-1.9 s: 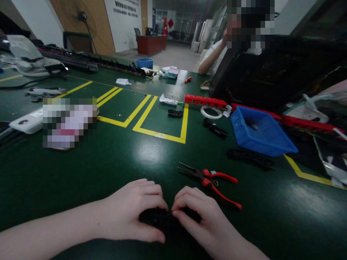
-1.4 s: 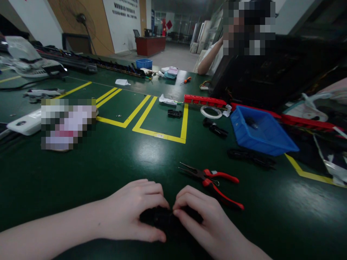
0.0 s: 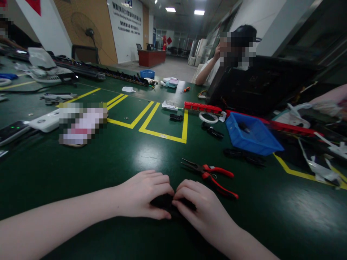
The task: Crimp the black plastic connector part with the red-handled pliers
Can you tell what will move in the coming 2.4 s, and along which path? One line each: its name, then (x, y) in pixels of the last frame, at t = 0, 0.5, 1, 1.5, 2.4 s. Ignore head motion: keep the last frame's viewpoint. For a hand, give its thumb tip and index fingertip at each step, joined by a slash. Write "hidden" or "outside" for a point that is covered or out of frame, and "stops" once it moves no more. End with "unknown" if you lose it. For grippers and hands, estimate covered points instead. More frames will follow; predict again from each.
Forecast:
black plastic connector part: (166, 203) (167, 201) (166, 197) (167, 193) (166, 193)
left hand: (170, 217)/(172, 199) (169, 213)/(172, 195) (167, 208)/(171, 191) stops
right hand: (178, 201)/(176, 205) (177, 196)/(176, 200) (181, 194)/(174, 195) (181, 188)/(176, 192) (179, 190)/(173, 193)

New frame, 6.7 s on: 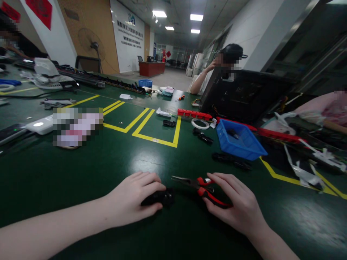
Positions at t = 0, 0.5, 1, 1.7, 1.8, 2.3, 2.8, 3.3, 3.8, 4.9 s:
red-handled needle-nose pliers: (202, 187) (198, 193) (198, 194) (195, 195) (196, 196) (197, 196) (198, 196) (197, 195) (197, 197) (199, 193)
black plastic connector part: (159, 198) (160, 195) (160, 195) (159, 194) (159, 194) (158, 195) (157, 196) (159, 196) (159, 196) (162, 181)
left hand: (159, 203)/(168, 190) (160, 203)/(167, 190) (161, 209)/(166, 191) (160, 204)/(166, 190) (160, 205)/(166, 190) (160, 205)/(167, 191) (159, 205)/(168, 192) (160, 206)/(169, 191) (160, 207)/(166, 192) (161, 216)/(179, 204)
right hand: (208, 194)/(208, 175) (205, 199)/(203, 179) (204, 200)/(202, 180) (202, 201)/(201, 183) (202, 201)/(200, 181) (200, 202)/(200, 185) (201, 202)/(200, 185) (200, 202)/(200, 185) (201, 202)/(201, 186) (202, 199)/(203, 184)

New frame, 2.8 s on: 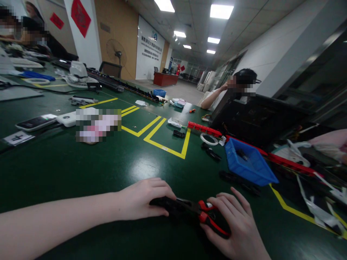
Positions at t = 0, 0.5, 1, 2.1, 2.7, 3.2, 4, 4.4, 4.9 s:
red-handled needle-nose pliers: (203, 212) (203, 212) (203, 213) (205, 209) (205, 210) (203, 211) (204, 208) (204, 210) (206, 206)
black plastic connector part: (165, 204) (167, 205) (167, 205) (172, 190) (172, 192) (168, 194) (171, 190) stops
left hand: (165, 214)/(176, 202) (166, 216)/(176, 201) (166, 217)/(173, 202) (167, 226)/(187, 217) (164, 206)/(168, 205) (167, 202)/(173, 199) (170, 200)/(175, 197) stops
right hand: (206, 219)/(207, 202) (205, 219)/(207, 202) (206, 220)/(208, 203) (208, 216)/(210, 201) (207, 218)/(209, 201) (206, 217)/(207, 203) (206, 215)/(207, 202) (207, 216)/(208, 200) (210, 212)/(213, 194)

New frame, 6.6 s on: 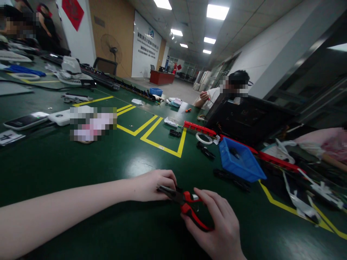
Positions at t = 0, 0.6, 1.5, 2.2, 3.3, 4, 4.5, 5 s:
red-handled needle-nose pliers: (186, 202) (153, 194) (200, 199) stops
black plastic connector part: (176, 191) (173, 191) (168, 189) stops
left hand: (170, 200)/(175, 195) (168, 196)/(174, 191) (167, 197)/(172, 196) (168, 196)/(172, 195) (168, 198)/(174, 197) (168, 195)/(172, 197) (165, 194)/(174, 197) (165, 195)/(174, 198)
right hand: (188, 208)/(194, 190) (157, 203)/(164, 182) (200, 205)/(203, 188) (200, 208)/(201, 190) (199, 210)/(200, 191) (197, 209)/(199, 190) (196, 209)/(199, 187) (197, 208)/(199, 187)

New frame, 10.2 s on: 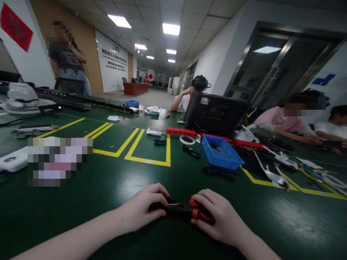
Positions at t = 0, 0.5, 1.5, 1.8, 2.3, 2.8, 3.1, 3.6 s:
red-handled needle-nose pliers: (195, 208) (198, 208) (197, 195) (193, 195) (194, 194) (193, 205) stops
right hand: (195, 217)/(191, 200) (198, 217)/(195, 199) (202, 198)/(199, 192) (197, 205)/(194, 184) (198, 203)/(200, 189) (200, 212)/(198, 190) (199, 215)/(198, 197) (199, 216)/(199, 198)

